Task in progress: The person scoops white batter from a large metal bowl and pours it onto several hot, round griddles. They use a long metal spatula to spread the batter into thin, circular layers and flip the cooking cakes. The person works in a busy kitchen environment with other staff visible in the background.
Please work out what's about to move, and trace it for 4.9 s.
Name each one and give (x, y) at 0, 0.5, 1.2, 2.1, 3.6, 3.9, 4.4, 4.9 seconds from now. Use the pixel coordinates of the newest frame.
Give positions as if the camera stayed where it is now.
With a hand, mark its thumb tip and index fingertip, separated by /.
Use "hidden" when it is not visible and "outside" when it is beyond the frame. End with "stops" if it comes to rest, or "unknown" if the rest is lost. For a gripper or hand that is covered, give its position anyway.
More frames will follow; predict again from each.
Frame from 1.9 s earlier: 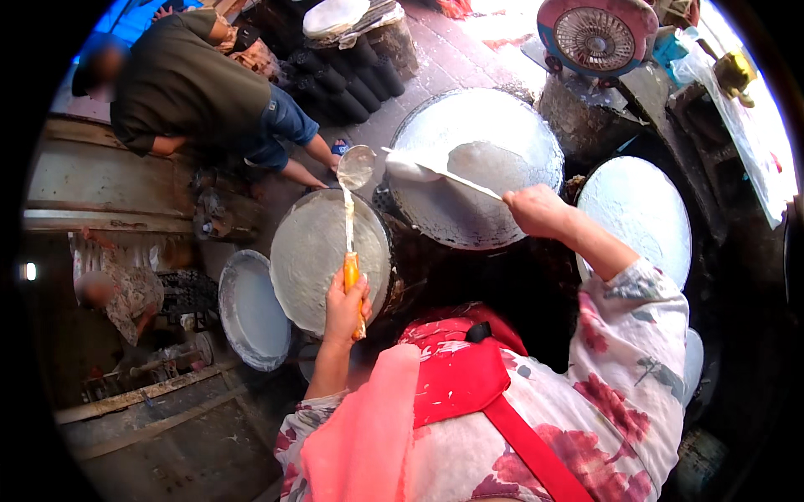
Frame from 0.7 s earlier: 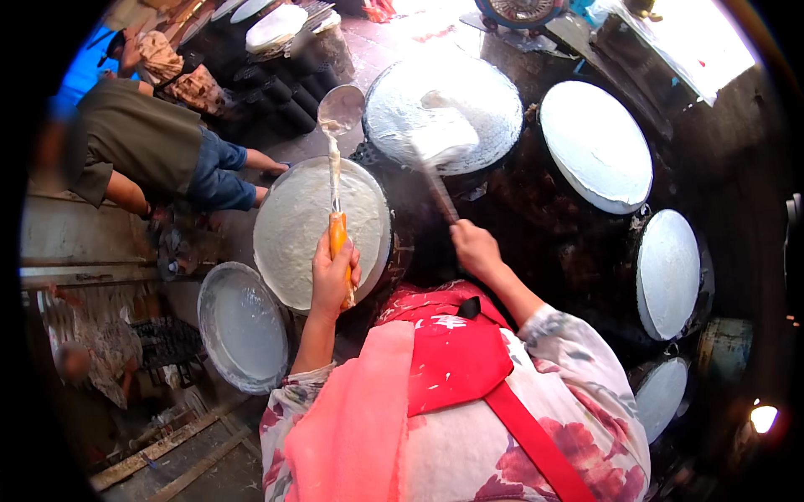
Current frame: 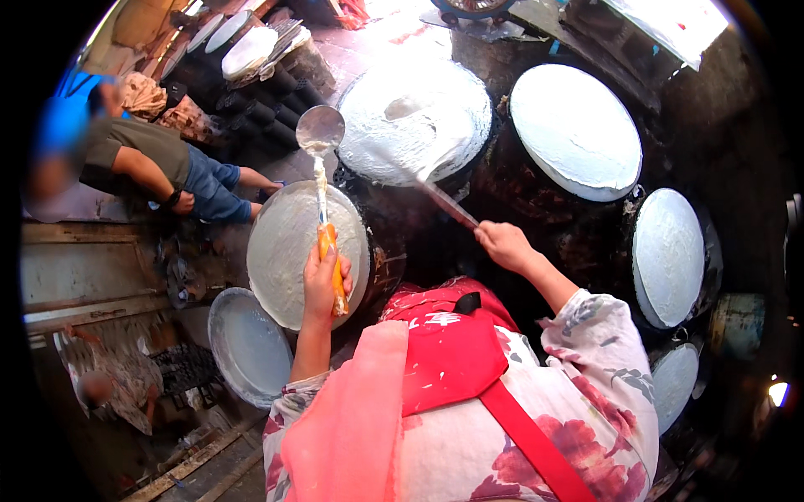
metal ladle with orange handle: (323, 207) (336, 204) (332, 207) (342, 203) (326, 184) (294, 180) (248, 294) (243, 383)
long metal spatula: (433, 192) (475, 130) (476, 124) (415, 122) (365, 132) (414, 125) (401, 169) (453, 111)
left hand: (330, 245)/(337, 232) (340, 246)/(346, 233) (337, 248)/(343, 235) (345, 236)/(353, 230) (319, 209)/(337, 196) (287, 222)/(310, 195) (249, 327)/(262, 300) (253, 404)/(255, 384)
right hand: (486, 220)/(489, 225) (507, 176)/(511, 184) (496, 166)/(499, 170) (471, 139)/(471, 138) (412, 174)/(417, 172) (463, 159)/(466, 163) (460, 176)/(465, 178) (466, 155)/(474, 156)

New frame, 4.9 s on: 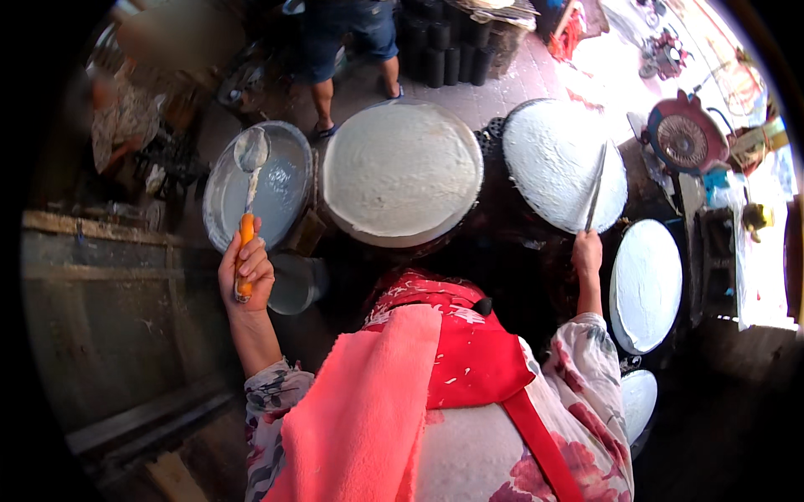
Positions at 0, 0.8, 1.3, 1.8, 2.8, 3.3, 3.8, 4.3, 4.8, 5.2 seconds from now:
metal ladle with orange handle: (249, 207) (208, 262) (333, 213) (441, 345) (440, 420) (341, 287) (248, 219) (267, 233) (186, 203) (198, 218)
long metal spatula: (595, 192) (412, 136) (705, 396) hidden outside (448, 365) (398, 328) (348, 285) (246, 174) (267, 165)
thin round cream-colored pancake: (401, 172) (388, 157) (570, 310) outside outside outside hidden hidden hidden hidden
left hand: (236, 234)/(258, 219) (205, 286)/(216, 274) (302, 239)/(328, 235) (397, 318)/(410, 337) (418, 385)/(414, 409) (297, 310)/(326, 302) (246, 239)/(247, 238) (261, 247)/(265, 254) (179, 231)/(189, 223) (202, 235)/(211, 231)
right hand: (575, 226)/(576, 232) (411, 166)/(413, 168) (635, 381)/(637, 374) outside outside (418, 399)/(418, 405) (406, 375)/(413, 380) (358, 336)/(367, 342) (271, 231)/(279, 246) (296, 221)/(304, 233)

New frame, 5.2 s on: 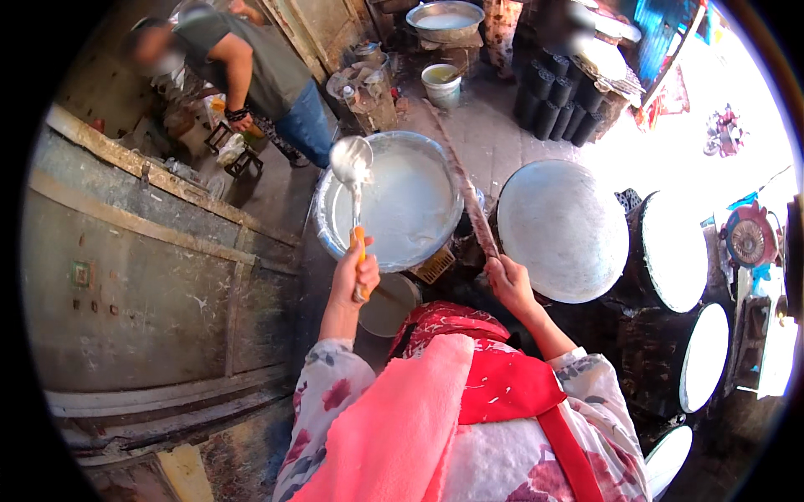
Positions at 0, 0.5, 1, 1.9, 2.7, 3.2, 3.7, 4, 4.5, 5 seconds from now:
metal ladle with orange handle: (357, 217) (436, 181) (588, 252) (532, 205) (498, 220) (477, 235) (472, 241) (470, 246) (517, 289) (478, 242)
long metal spatula: (467, 191) (559, 233) (609, 285) (601, 238) (569, 213) (567, 214) (592, 192) (552, 238) (590, 325) (548, 280)
left hand: (358, 239)/(370, 238) (416, 203)/(440, 209) (576, 279)/(576, 261) (521, 240)/(518, 215) (494, 258)/(485, 243) (477, 271)/(469, 269) (472, 279)/(466, 279) (470, 285)/(465, 282) (488, 324)/(493, 292) (466, 282)/(468, 269)
right hand: (493, 260)/(491, 272) (551, 289)/(546, 294) (582, 329)/(579, 334) (584, 289)/(582, 291) (579, 268)/(580, 267) (593, 268)/(592, 265) (609, 249)/(607, 247) (595, 278)/(593, 275) (604, 386)/(607, 387) (532, 336)/(525, 340)

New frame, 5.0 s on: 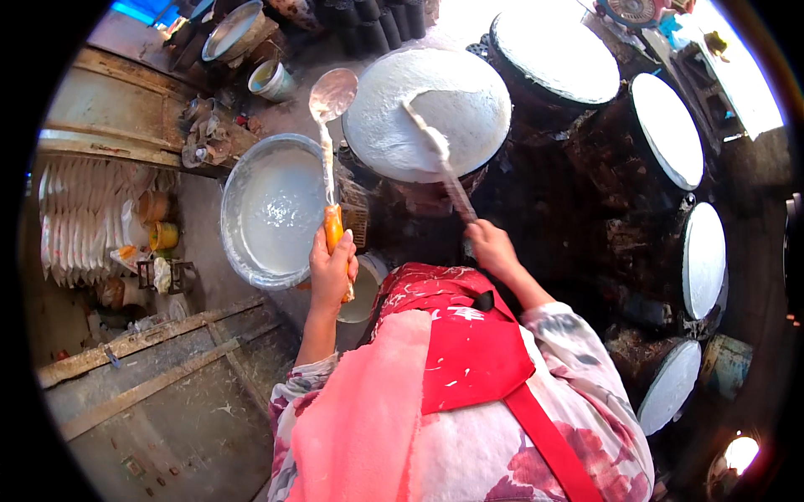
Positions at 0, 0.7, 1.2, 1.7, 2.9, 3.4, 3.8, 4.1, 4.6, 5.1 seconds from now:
metal ladle with orange handle: (330, 191) (338, 187) (361, 174) (363, 157) (359, 173) (366, 174) (324, 189) (321, 180) (282, 224) (284, 238)
long metal spatula: (443, 167) (461, 163) (493, 104) (495, 101) (518, 98) (456, 132) (363, 129) (465, 98) (447, 142) (435, 181)
left hand: (347, 232)/(344, 219) (348, 224)/(351, 220) (362, 208)/(368, 200) (366, 192)/(372, 187) (367, 204)/(367, 205) (372, 201)/(373, 200) (321, 221)/(342, 210) (312, 215)/(335, 204) (284, 251)/(298, 239) (287, 262)/(300, 252)
right hand: (468, 227)/(468, 234) (498, 215)/(503, 220) (528, 151)/(530, 158) (515, 138)/(517, 139) (535, 155)/(538, 160) (472, 190)/(477, 194) (410, 203)/(417, 202) (475, 154)/(477, 155) (479, 199)/(487, 202) (470, 215)/(478, 215)

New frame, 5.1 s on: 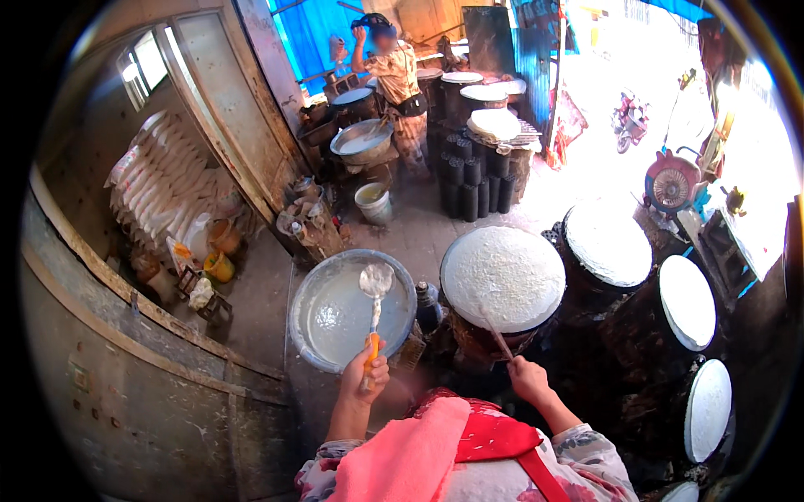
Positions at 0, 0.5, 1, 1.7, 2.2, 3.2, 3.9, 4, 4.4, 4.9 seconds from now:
metal ladle with orange handle: (374, 326) (372, 331) (367, 340) (371, 341) (369, 339) (366, 342) (367, 341) stops
long metal spatula: (495, 331) (507, 313) (499, 332) (495, 333) (494, 325) (488, 330) stops
left hand: (368, 344)/(382, 342) (367, 350)/(380, 348) (364, 360)/(377, 357) (366, 359)/(380, 357) (365, 358)/(377, 357) (363, 361)/(376, 359) (365, 358)/(376, 359) stops
right hand: (514, 363)/(519, 365) (517, 366)/(521, 370) (510, 378)/(517, 381) (503, 387)/(509, 390) (503, 381)/(510, 384) (500, 385)/(505, 388) stops

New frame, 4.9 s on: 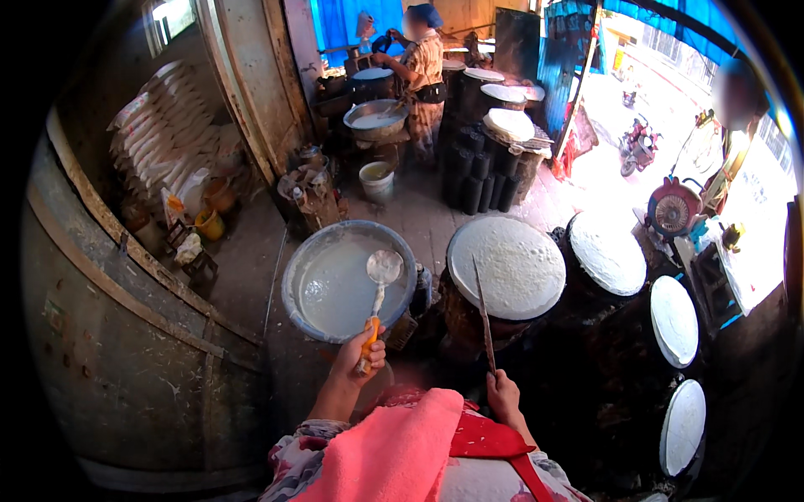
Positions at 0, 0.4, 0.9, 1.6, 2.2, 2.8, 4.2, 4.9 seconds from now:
metal ladle with orange handle: (377, 309) (372, 308) (375, 311) (370, 293) (392, 319) (326, 266) (575, 287) (644, 277)
long metal spatula: (485, 318) (482, 316) (488, 321) (487, 325) (501, 311) (516, 310) (602, 349) (647, 318)
left hand: (371, 328)/(381, 330) (368, 326)/(378, 328) (366, 327)/(381, 329) (374, 311)/(368, 311) (381, 327)/(394, 329) (306, 291)/(333, 287) (550, 284)/(567, 302) (638, 291)/(635, 298)
right hand: (490, 375)/(494, 378) (488, 373)/(492, 376) (492, 382)/(497, 385) (506, 383)/(510, 385) (514, 364)/(518, 366) (513, 368)/(513, 372) (582, 392)/(578, 397) (658, 359)/(658, 357)

